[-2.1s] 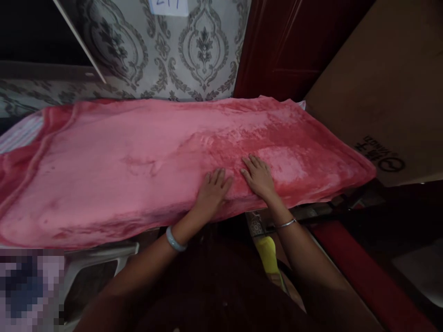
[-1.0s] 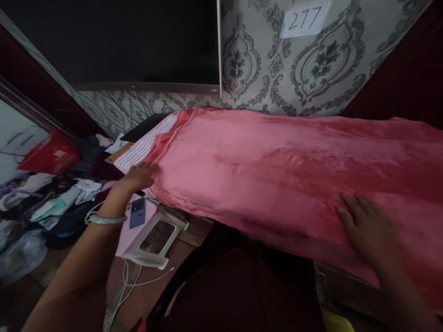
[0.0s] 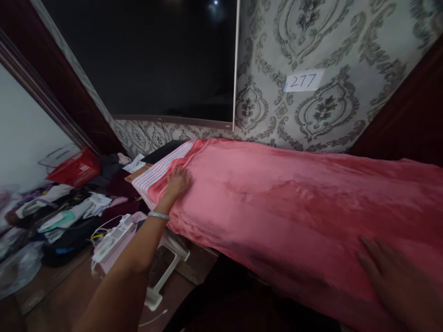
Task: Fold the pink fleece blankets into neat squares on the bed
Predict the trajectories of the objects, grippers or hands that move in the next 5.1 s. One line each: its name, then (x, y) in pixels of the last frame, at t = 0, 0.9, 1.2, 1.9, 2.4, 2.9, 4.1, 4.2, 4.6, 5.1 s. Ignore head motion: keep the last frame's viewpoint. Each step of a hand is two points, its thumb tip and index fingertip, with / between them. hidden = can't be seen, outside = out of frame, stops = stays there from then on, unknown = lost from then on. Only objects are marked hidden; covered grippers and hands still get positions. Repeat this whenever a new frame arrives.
left hand: (191, 177)/(189, 171) (191, 171)/(186, 165) (223, 169)/(222, 162) (205, 159)/(202, 155) (253, 186)/(254, 175) (236, 186)/(238, 176) (230, 180)/(227, 172) (246, 184)/(243, 174) (319, 208)/(320, 195) (294, 201)/(293, 187)
right hand: (364, 263)/(355, 237) (366, 270)/(349, 238) (358, 259)/(353, 239) (357, 249)/(356, 234) (356, 246)/(355, 232) (356, 246)/(355, 231) (323, 205)/(326, 193) stops

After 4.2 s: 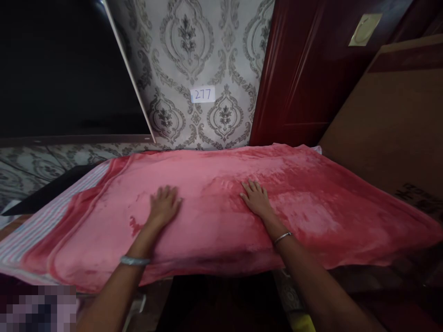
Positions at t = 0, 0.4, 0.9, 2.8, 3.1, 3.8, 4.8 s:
left hand: (179, 199)/(176, 189) (238, 198)/(237, 187) (222, 199)/(219, 187) unknown

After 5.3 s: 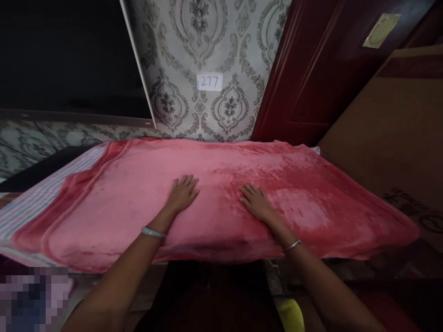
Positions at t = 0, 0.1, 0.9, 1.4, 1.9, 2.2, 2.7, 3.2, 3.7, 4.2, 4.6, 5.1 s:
right hand: (240, 198)/(239, 187) (253, 198)/(252, 188) (251, 203)/(252, 190) (264, 192)/(265, 182) (236, 193)/(237, 180) (209, 236)/(202, 213) (261, 187)/(264, 177) (220, 191)/(221, 178) (207, 276)/(191, 257) (262, 187)/(266, 177) (248, 183)/(250, 174) (216, 246)/(205, 223)

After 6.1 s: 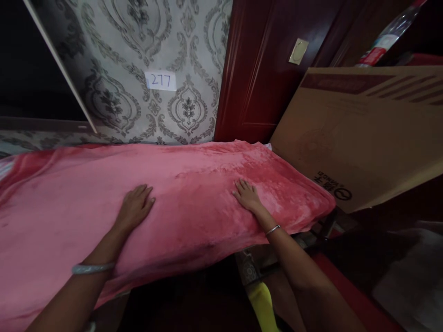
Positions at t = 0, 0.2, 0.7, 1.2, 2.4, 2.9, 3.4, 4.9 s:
left hand: (151, 198)/(151, 188) (151, 198)/(152, 188) (152, 198)/(152, 189) (152, 198)/(152, 189) (152, 198)/(152, 189) (152, 199)/(152, 189) (151, 200)/(152, 190) (155, 208)/(159, 210)
right hand: (232, 191)/(235, 182) (244, 195)/(248, 187) (242, 189)/(245, 181) (198, 228)/(193, 208) (206, 267)/(195, 239) (237, 192)/(240, 183) (190, 202)/(189, 187) (195, 214)/(190, 202)

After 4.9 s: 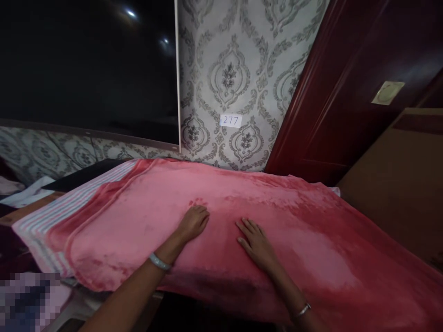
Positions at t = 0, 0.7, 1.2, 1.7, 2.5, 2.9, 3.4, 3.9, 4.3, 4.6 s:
left hand: (208, 217)/(209, 220) (206, 219)/(205, 220) (210, 216)/(208, 217) (210, 210)/(209, 214) (209, 206)/(209, 211) (217, 219)/(212, 217) (215, 213)/(211, 216) (218, 219)/(214, 221) (216, 217)/(213, 221) (218, 222)/(214, 222)
right hand: (240, 238)/(236, 223) (239, 222)/(236, 227) (238, 218)/(235, 220) (239, 214)/(235, 217) (235, 214)/(234, 213) (234, 214)/(234, 219) (227, 222)/(229, 221) (232, 216)/(232, 224) (227, 221)/(227, 225) (229, 222)/(230, 227)

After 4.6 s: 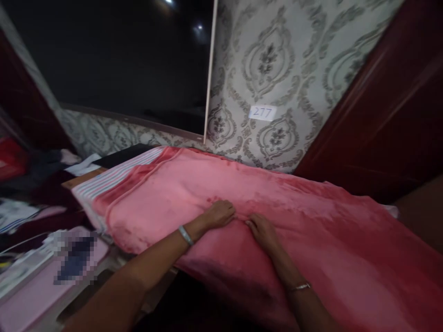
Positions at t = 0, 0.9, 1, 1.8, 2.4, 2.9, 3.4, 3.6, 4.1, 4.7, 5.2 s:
pink fleece blanket: (244, 215) (240, 216) (240, 216) (240, 218) (246, 214) (249, 214) (248, 215) (250, 216) (253, 215) (247, 216) (246, 214)
left hand: (236, 218)/(231, 217) (151, 188)/(153, 188) (150, 188)/(153, 187) (171, 191)/(173, 194) (170, 183)/(171, 185) (171, 185)/(170, 189) (170, 184)/(169, 189) (169, 176)/(166, 182) (178, 170)/(173, 177) (174, 182)/(170, 187) (218, 200)/(219, 197)
right hand: (247, 220)/(247, 225) (247, 223)/(247, 227) (246, 223)/(247, 227) (246, 223)/(248, 227) (254, 219)/(255, 223) (255, 217)/(254, 222) (255, 216)/(254, 222) (259, 215)/(257, 219) (264, 213)/(262, 219) (253, 215)/(252, 221) (252, 214)/(252, 221)

